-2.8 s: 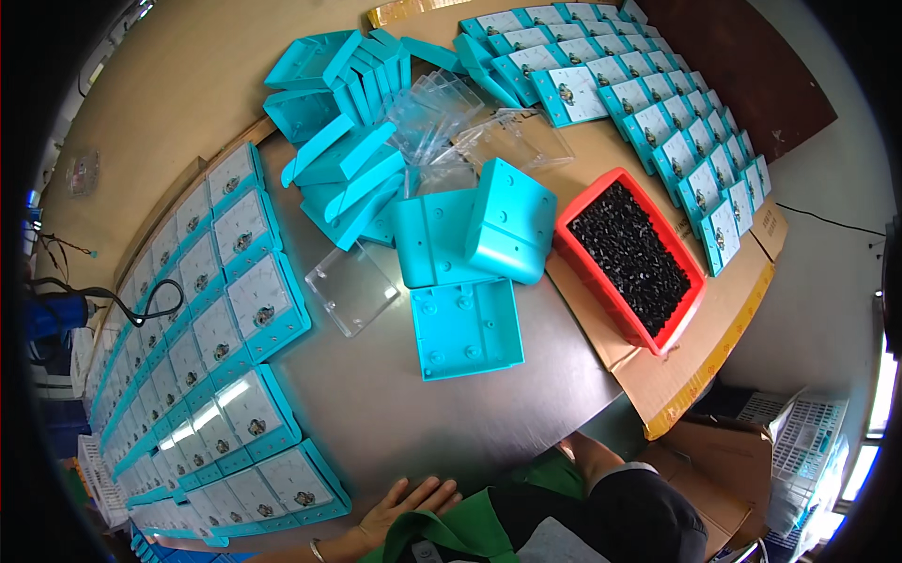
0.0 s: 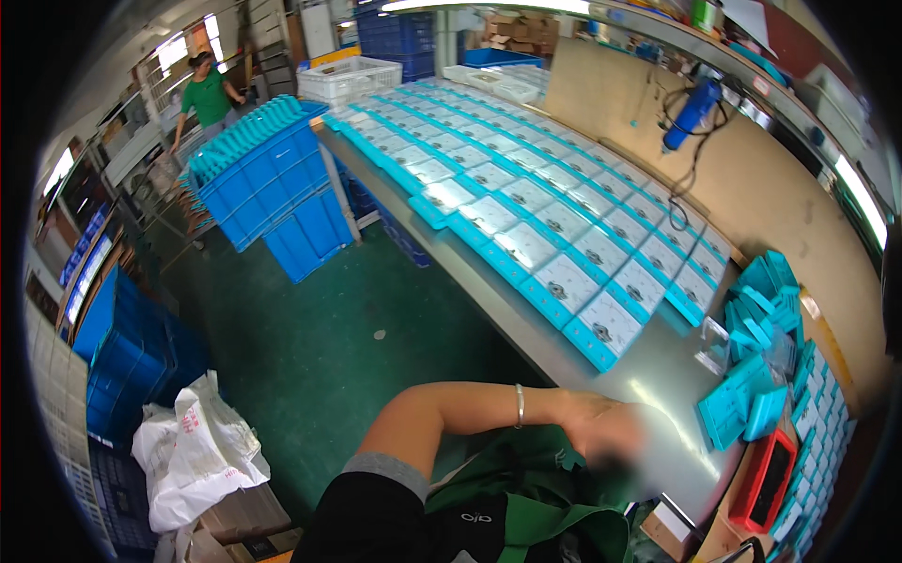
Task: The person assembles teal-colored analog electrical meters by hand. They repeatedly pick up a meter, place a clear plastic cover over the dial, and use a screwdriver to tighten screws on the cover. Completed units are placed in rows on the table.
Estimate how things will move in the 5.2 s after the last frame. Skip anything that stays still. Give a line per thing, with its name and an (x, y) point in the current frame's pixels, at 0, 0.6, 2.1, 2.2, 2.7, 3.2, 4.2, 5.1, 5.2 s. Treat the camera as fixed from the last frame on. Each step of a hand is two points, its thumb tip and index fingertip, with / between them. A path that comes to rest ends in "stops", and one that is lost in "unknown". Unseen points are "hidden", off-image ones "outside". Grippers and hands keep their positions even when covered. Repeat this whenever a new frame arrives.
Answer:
teal analog voltmeter: hidden (683, 453) (647, 417) (648, 420) (660, 441) (638, 459) (637, 449) (618, 437) (621, 436)
clear plastic cover: (713, 346) (713, 346) (713, 342) (716, 343) (686, 396) (678, 396) (678, 408) (658, 410) (659, 410)
left hand: (598, 459)/(637, 458) (675, 439)/(678, 422) (633, 432)/(643, 424) (634, 436)/(644, 427) (640, 459)/(655, 443) (619, 476)/(633, 462) (614, 476)/(630, 457) (603, 458)/(615, 439) (604, 459)/(616, 439)

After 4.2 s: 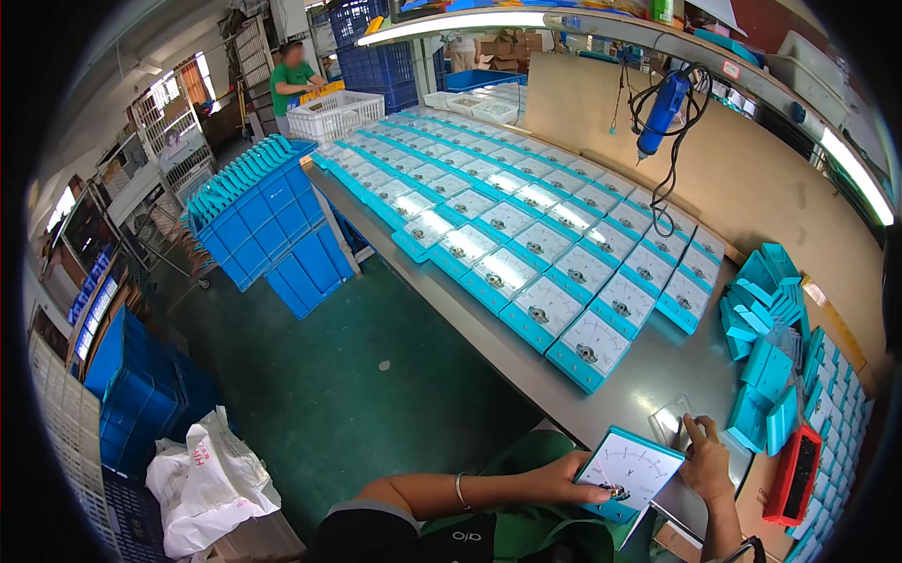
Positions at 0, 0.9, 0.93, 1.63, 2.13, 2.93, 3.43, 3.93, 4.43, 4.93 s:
teal analog voltmeter: (627, 474) (610, 461) (613, 461) (616, 434) (624, 438) (618, 451) (604, 456) (618, 500) (639, 499) (639, 501)
clear plastic cover: (676, 425) (654, 429) (656, 429) (682, 419) (685, 419) (692, 415) (692, 415) (686, 433) (670, 448) (665, 450)
red-handled screwdriver: hidden hidden hidden (698, 446) (701, 446) (683, 455) (719, 420) (694, 461) hidden hidden
left hand: (601, 504)/(621, 482) (593, 485)/(608, 463) (594, 485)/(609, 463) (612, 449)/(618, 439) (621, 451)/(623, 442) (612, 466)/(618, 455) (596, 475)/(602, 458) (593, 505)/(613, 497) (618, 506)/(649, 487) (612, 509)/(649, 496)
right hand: (665, 460)/(692, 420) (651, 487)/(672, 436) (663, 480)/(682, 430) (682, 458)/(693, 421) (688, 454)/(701, 422) (683, 447)/(680, 448) (711, 424)/(715, 405) (674, 469)/(696, 427) (806, 496)/(809, 492) (808, 472)/(811, 467)

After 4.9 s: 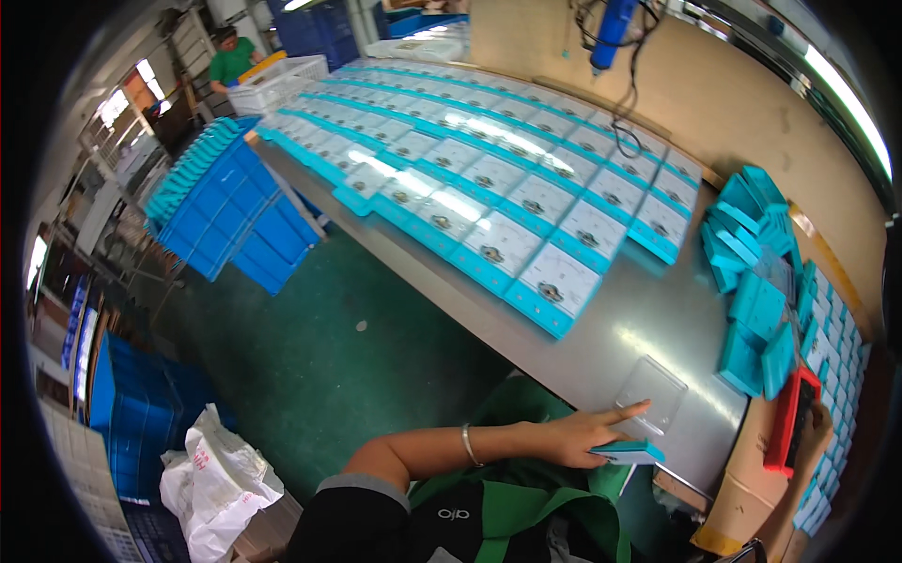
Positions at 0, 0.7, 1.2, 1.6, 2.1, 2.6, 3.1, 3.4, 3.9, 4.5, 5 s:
teal analog voltmeter: (629, 452) (615, 462) (616, 463) (615, 461) (609, 462) (613, 464) (590, 458) (571, 406) (600, 405) (606, 413) (612, 427)
clear plastic cover: (651, 396) (657, 393) (658, 391) (660, 393) (658, 392) (661, 390) (662, 394) (662, 394) (632, 395) (613, 402) (619, 417)
red-handled screwdriver: hidden (659, 429) (656, 393) (711, 405) (693, 419) (702, 413) (695, 420) (727, 403) (667, 433) (639, 442) hidden
small black screw: hidden hidden hidden (660, 411) (661, 407) (659, 404) (659, 411) (657, 413) (627, 418) hidden hidden
left hand: (600, 461)/(639, 446) (587, 467)/(617, 454) (588, 468)/(617, 456) (591, 465)/(621, 452) (582, 464)/(615, 451) (580, 467)/(619, 454) (565, 467)/(591, 447) (564, 429)/(570, 405) (581, 388)/(597, 397) (594, 424)/(602, 407) (600, 440)/(614, 414)
right hand: (808, 417)/(811, 411) (647, 425)/(652, 419) (645, 417)/(653, 400) (709, 377)/(712, 365) (676, 404)/(676, 398) (687, 413)/(687, 411) (697, 391)/(697, 388) (701, 388)/(707, 369) (631, 447)/(655, 399) (608, 456)/(630, 406) (601, 446)/(601, 432)

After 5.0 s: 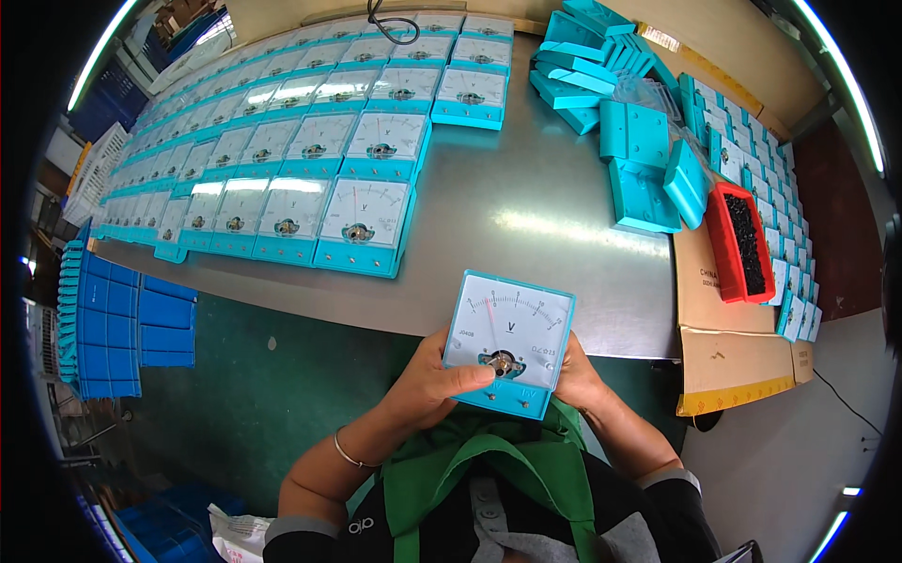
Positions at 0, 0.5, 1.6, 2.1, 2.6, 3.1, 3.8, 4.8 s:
teal analog voltmeter: (507, 343) (509, 351) (505, 349) (503, 351) (555, 288) (495, 318) (485, 326) (463, 279)
clear plastic cover: (510, 328) (513, 335) (507, 334) (505, 336) (523, 286) (466, 307) (460, 321) (451, 292)
red-handled screwdriver: hidden hidden hidden hidden (570, 337) hidden hidden (530, 310)
teal plastic back housing: (686, 183) (686, 183) (686, 183) (686, 183) (686, 183) (689, 178) (540, 298) (477, 256)
left hand: (491, 374)/(501, 328) (492, 383)/(506, 336) (487, 384)/(502, 336) (485, 386)/(499, 340) (513, 344)/(450, 232) (492, 345)/(458, 234) (490, 338)/(474, 240) (515, 331)/(448, 252)
right hand: (510, 366)/(502, 351) (507, 378)/(506, 363) (505, 376)/(501, 362) (503, 377)/(500, 363) (547, 349)/(567, 334) (671, 181)/(700, 181) (565, 359)/(537, 275) (495, 314)/(516, 260)

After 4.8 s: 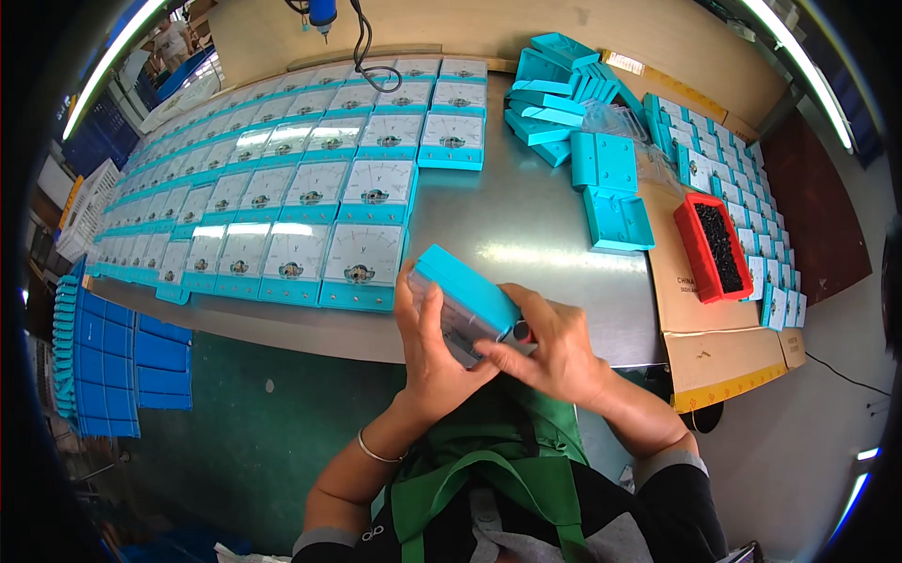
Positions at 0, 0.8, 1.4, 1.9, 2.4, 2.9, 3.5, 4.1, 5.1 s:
teal analog voltmeter: (459, 307) (460, 192) stops
clear plastic cover: (450, 320) (460, 183) stops
red-handled screwdriver: (520, 331) hidden hidden (591, 270) (582, 292) (640, 213) (618, 254) (597, 288) hidden
teal plastic back housing: (469, 287) (486, 206) (485, 215) (457, 223) stops
teal analog voltmeter: hidden hidden hidden (491, 305) (512, 328) (491, 324) (480, 313) (493, 377) (554, 375)
clear plastic cover: (657, 169) (657, 169) (657, 169) (657, 169) (657, 169) (657, 169) (646, 163) (548, 263) (537, 292)
left hand: (509, 352)/(444, 285) (446, 236)/(468, 197) (477, 253)/(486, 199) (478, 303)/(496, 286) (514, 340)/(518, 313) (500, 348)/(500, 325) (482, 333)/(484, 312) (485, 405)/(490, 374) (532, 390)/(560, 362)
right hand: (490, 337)/(504, 288) (676, 168)/(682, 171) (704, 142)/(710, 144) (569, 286)/(559, 262) (585, 286)/(569, 278) (619, 217)/(609, 208) (642, 172)/(641, 170) (586, 287)/(580, 264) (725, 260)/(731, 258)

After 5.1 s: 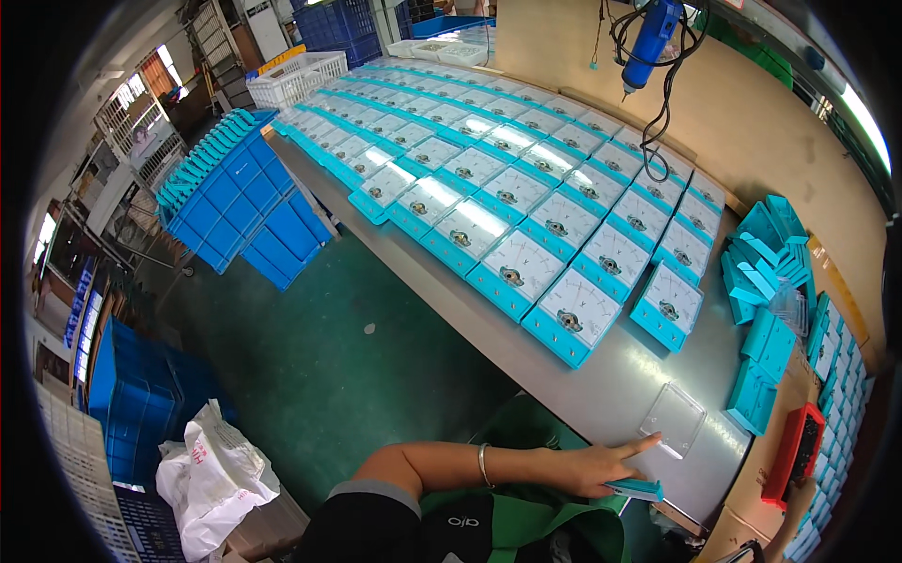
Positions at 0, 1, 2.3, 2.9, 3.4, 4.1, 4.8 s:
red-handled screwdriver: hidden (672, 455) (723, 446) (714, 458) (701, 449) (702, 452) (662, 463)
teal analog voltmeter: (636, 490) (621, 489) (617, 490) (614, 494) (613, 441) (632, 422) (629, 435)
clear plastic cover: (672, 419) (676, 426) (679, 429) (673, 430) (685, 429) (686, 417) (651, 427)
small black screw: hidden hidden (682, 451) (673, 450) (667, 449) (659, 439) hidden
left hand: (612, 491)/(647, 483) (592, 492)/(627, 481) (589, 489)/(633, 483) (582, 491)/(630, 485) (598, 462)/(611, 446) (621, 414)/(632, 416) (618, 436)/(629, 425)
right hand: (794, 479)/(799, 480) (668, 458)/(670, 453) (724, 422)/(726, 413) (700, 442)/(708, 441) (681, 458)/(697, 419) (667, 471)/(691, 420) (640, 474)/(659, 430)

